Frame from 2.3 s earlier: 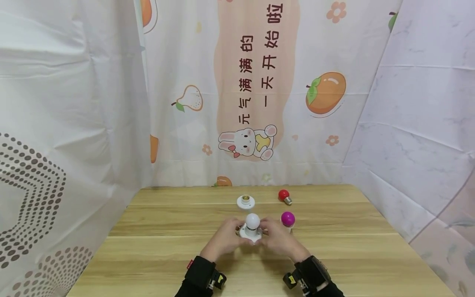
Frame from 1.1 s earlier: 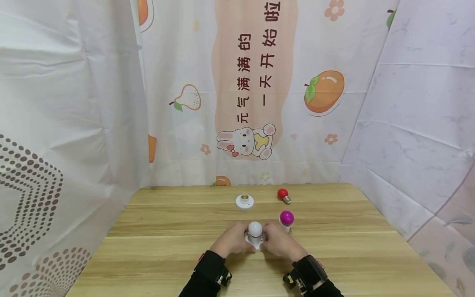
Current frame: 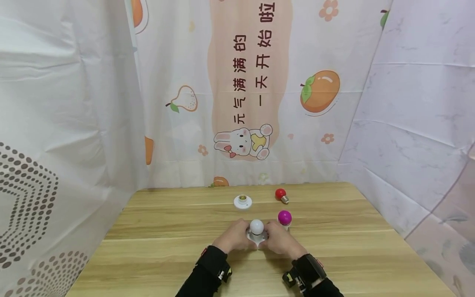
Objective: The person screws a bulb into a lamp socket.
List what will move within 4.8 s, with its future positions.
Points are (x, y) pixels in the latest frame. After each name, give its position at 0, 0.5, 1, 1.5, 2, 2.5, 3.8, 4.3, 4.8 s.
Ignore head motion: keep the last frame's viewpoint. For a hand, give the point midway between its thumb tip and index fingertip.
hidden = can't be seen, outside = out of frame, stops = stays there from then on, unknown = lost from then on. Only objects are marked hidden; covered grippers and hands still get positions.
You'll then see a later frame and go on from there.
round white lamp socket: (243, 200) (243, 200) (245, 201) (245, 202) (244, 206) (242, 213) (236, 234) (236, 240) (238, 248)
left hand: (260, 243) (251, 222) (248, 204) (250, 204) (249, 208) (246, 217) (239, 242) (241, 247) (243, 256)

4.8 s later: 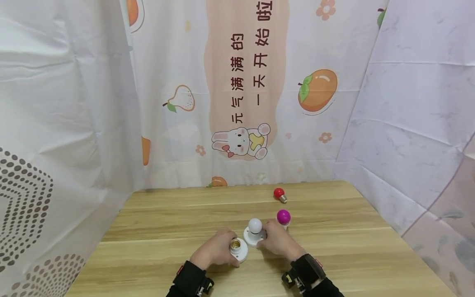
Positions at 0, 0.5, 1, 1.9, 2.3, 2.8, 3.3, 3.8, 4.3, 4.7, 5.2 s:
round white lamp socket: (237, 248) (240, 252) (245, 255) (245, 256) (245, 256) (245, 255) (244, 254) (246, 250) (247, 242) (249, 239) (251, 239)
red bulb: (280, 195) (280, 195) (279, 194) (278, 194) (279, 198) (283, 202) (290, 206) (295, 204) (291, 204) (274, 208) (256, 215)
left hand: (243, 256) (246, 261) (252, 264) (252, 264) (252, 264) (251, 264) (251, 262) (252, 257) (255, 249) (257, 245) (258, 243)
right hand: (262, 244) (268, 239) (274, 201) (278, 194) (282, 202) (286, 206) (296, 212) (300, 209) (292, 206) (275, 210) (256, 217)

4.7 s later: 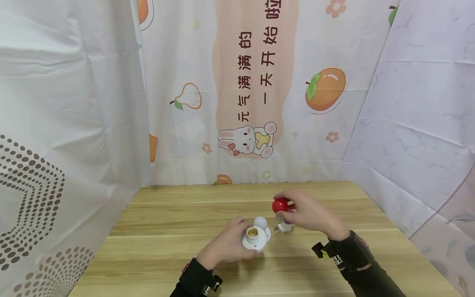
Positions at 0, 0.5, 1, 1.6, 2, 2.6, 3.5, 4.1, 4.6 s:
round white lamp socket: (254, 238) (256, 237) (255, 239) (256, 237) (254, 233) (249, 226) (248, 223) stops
red bulb: (280, 207) (261, 214) (256, 221) (260, 221) (265, 220) (267, 219) stops
left hand: (262, 243) (264, 242) (265, 242) (264, 241) (262, 237) (258, 228) (256, 223) stops
right hand: (281, 209) (262, 216) (256, 224) (261, 224) (265, 222) (268, 222) (269, 219) stops

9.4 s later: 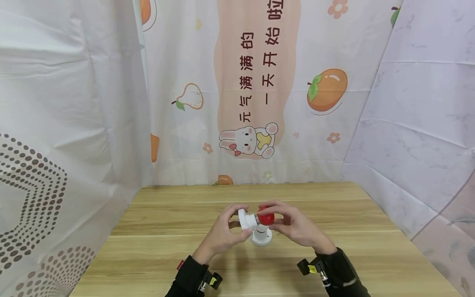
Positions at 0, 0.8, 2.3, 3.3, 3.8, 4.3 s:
right hand: (268, 224) (266, 219) (266, 221) (265, 217) (266, 219) (265, 212)

